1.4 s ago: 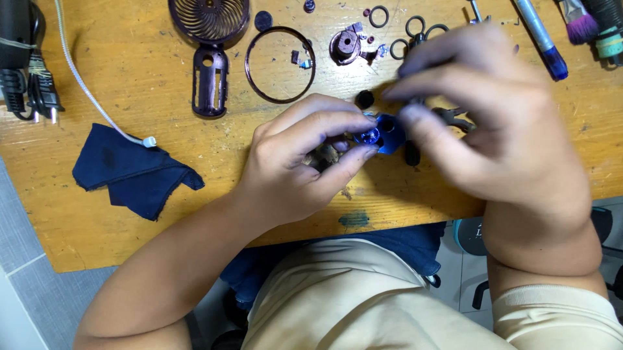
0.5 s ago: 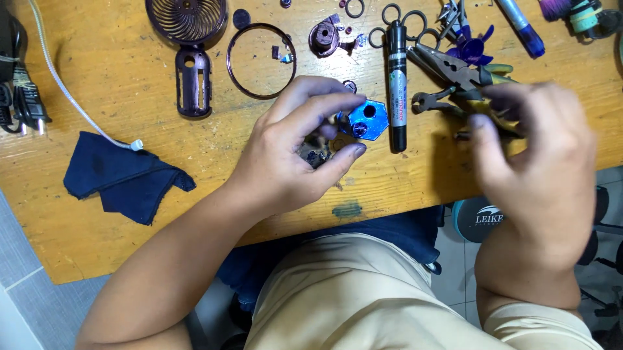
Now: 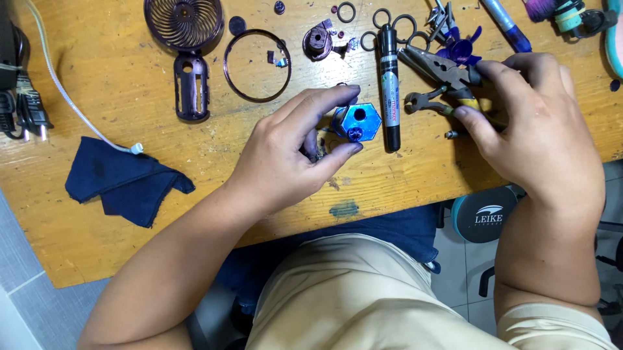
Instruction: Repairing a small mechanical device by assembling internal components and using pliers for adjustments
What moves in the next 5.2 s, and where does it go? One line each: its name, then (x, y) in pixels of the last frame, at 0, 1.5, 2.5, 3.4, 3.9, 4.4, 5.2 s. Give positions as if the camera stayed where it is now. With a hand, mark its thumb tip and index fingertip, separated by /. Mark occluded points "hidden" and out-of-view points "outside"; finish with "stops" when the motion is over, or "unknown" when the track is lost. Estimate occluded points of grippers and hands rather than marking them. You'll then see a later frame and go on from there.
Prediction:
long-nose pliers with yellow-black handles: (456, 78) (387, 145) (379, 142) (391, 142) (384, 142) (377, 137) (369, 139)
left hand: (354, 146)/(354, 95) (356, 149)/(353, 97) (344, 145)/(353, 97) (353, 146)/(355, 129) (345, 147)/(361, 121) (350, 144)/(359, 132) (348, 144)/(357, 119)
right hand: (466, 114)/(484, 63) (408, 180)/(428, 114) (397, 168)/(406, 117) (414, 176)/(427, 114) (402, 172)/(415, 119) (393, 163)/(404, 113) (399, 166)/(408, 114)

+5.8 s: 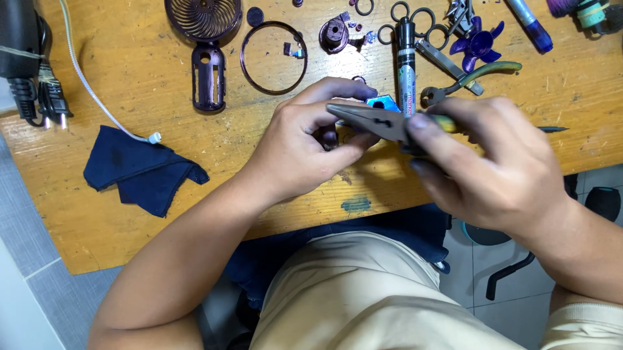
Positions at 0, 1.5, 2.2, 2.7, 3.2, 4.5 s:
long-nose pliers with yellow-black handles: (401, 128) (398, 125) (462, 93) (461, 107) (460, 69) (412, 131)
blue hexagonal metal block: (382, 105) (382, 105) (382, 105) (376, 116) (379, 119) (383, 108)
small blue motor rotor with shaft: hidden hidden (377, 125) (359, 119) (393, 126) hidden
left hand: (373, 138)/(377, 118) (369, 136)/(375, 120) (373, 136)/(377, 115) (359, 120)/(362, 103) (375, 152)/(384, 108) (375, 142)/(378, 107)
right hand: (418, 161)/(415, 119) (417, 155)/(414, 118) (469, 140)/(491, 77) (390, 140)/(428, 97) (403, 125)/(417, 90) (417, 159)/(433, 112)

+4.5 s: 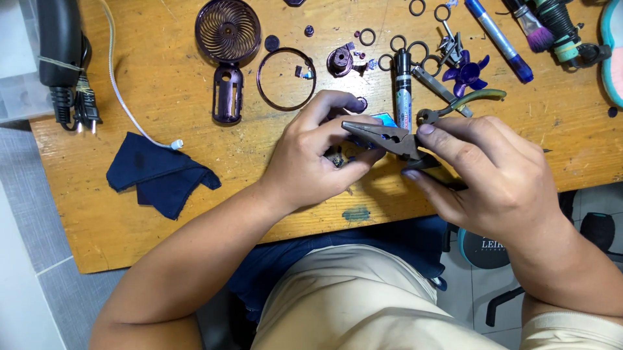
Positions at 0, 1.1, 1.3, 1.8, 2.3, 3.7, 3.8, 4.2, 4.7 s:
long-nose pliers with yellow-black handles: (407, 144) (404, 141) (410, 140) (413, 138) (402, 142) (406, 146) (399, 146) (391, 145) (396, 144)
right hand: (411, 169)/(424, 128) (408, 170)/(420, 136) (413, 168)/(428, 135) (419, 167)/(431, 133) (407, 170)/(418, 135) (413, 177)/(423, 142) (406, 176)/(415, 144) (400, 170)/(405, 142) (407, 174)/(412, 141)

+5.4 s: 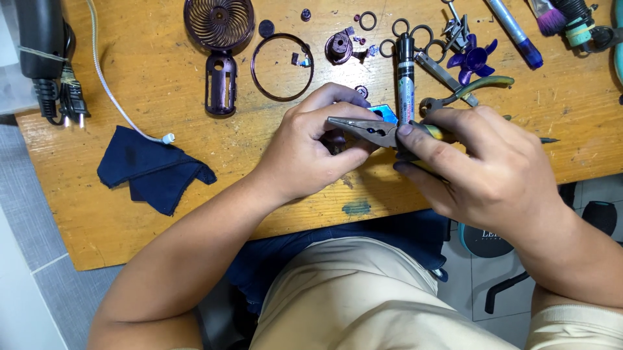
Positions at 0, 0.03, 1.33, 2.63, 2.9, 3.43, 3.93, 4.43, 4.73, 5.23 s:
long-nose pliers with yellow-black handles: (392, 135) (392, 135) (461, 67) (414, 75) (401, 80) (393, 71) (379, 79) (373, 82) (372, 84) (380, 94)
blue hexagonal metal block: (383, 115) (383, 115) (383, 115) (378, 122) (373, 123) (377, 122) (368, 125) (364, 126) (363, 127) (370, 126)
small blue motor rotor with shaft: hidden hidden (330, 86) (352, 117) (342, 108) (335, 104) (309, 83) (300, 74) (305, 74) (312, 85)
left hand: (367, 143)/(380, 122) (366, 144)/(380, 123) (325, 108)/(332, 78) (348, 131)/(356, 100) (337, 122)/(344, 91) (324, 118)/(335, 91) (298, 96)/(311, 70) (289, 88)/(297, 60) (294, 84)/(305, 55) (307, 104)/(309, 70)
right hand: (400, 162)/(409, 131) (399, 161)/(408, 131) (432, 113)/(475, 39) (390, 108)/(419, 53) (389, 110)/(414, 52) (388, 117)/(432, 44) (379, 104)/(406, 87) (375, 107)/(403, 92) (376, 109)/(399, 91) (387, 123)/(409, 101)

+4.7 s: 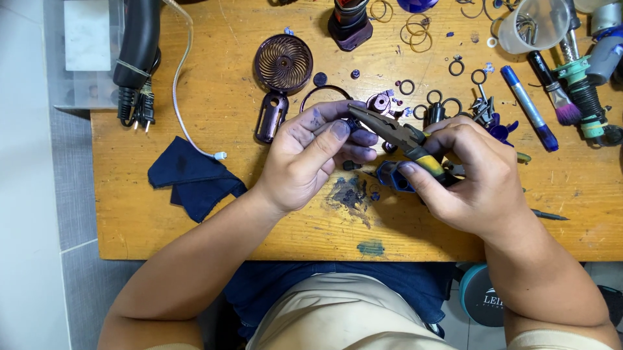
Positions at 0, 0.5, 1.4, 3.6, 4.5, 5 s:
long-nose pliers with yellow-black handles: (407, 142) (412, 151) (428, 178) (442, 136) (440, 126) (436, 130)
blue hexagonal metal block: (393, 176) (399, 177) (404, 181) stops
small blue motor rotor with shaft: (352, 124) (358, 135) (369, 167) (394, 110) (394, 101) (390, 106)
small blue cylindrical motor casing: hidden hidden hidden (367, 154) (367, 167) (367, 175)
left hand: (342, 131)/(355, 109) (351, 150)/(357, 122) (363, 193)/(372, 135) unknown
right hand: (407, 163)/(431, 152) (415, 177)/(437, 162) (439, 203)/(446, 190) (451, 161)/(461, 160) (451, 156)/(463, 154) (448, 158)/(461, 154)

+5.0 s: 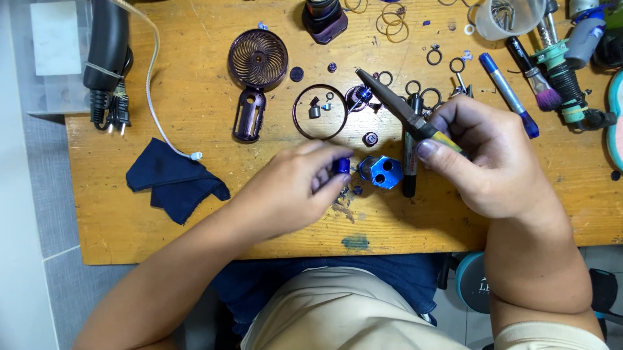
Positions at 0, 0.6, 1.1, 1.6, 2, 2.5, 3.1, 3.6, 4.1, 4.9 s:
long-nose pliers with yellow-black handles: (411, 118) (415, 115) (408, 127) (405, 137) (415, 117) (421, 104) (421, 105) (403, 122) (361, 132) (384, 185)
blue hexagonal metal block: (384, 172) (384, 172) (384, 172) (384, 172) (384, 172) (384, 172) (384, 172) (384, 172) (368, 172) (402, 154)
small blue motor rotor with shaft: (363, 95) (368, 91) (361, 108) (356, 118) (342, 121) (356, 167) (355, 166) (352, 171) (349, 175) (349, 176)
left hand: (345, 179)/(353, 150) (347, 178)/(349, 155) (355, 179)/(345, 145) (351, 137)/(340, 120) (338, 134)/(334, 128) (348, 171)/(355, 161) (348, 168)/(354, 162) (349, 170)/(354, 163) (342, 179)/(348, 166) (350, 185)/(343, 176)
right hand: (423, 146)/(437, 142) (427, 146)/(442, 140) (425, 155)/(435, 149) (424, 164)/(431, 159) (431, 140)/(440, 144) (430, 122)/(444, 124) (429, 122)/(447, 127) (409, 138)/(427, 135) (365, 160)/(391, 140) (380, 215)/(410, 204)

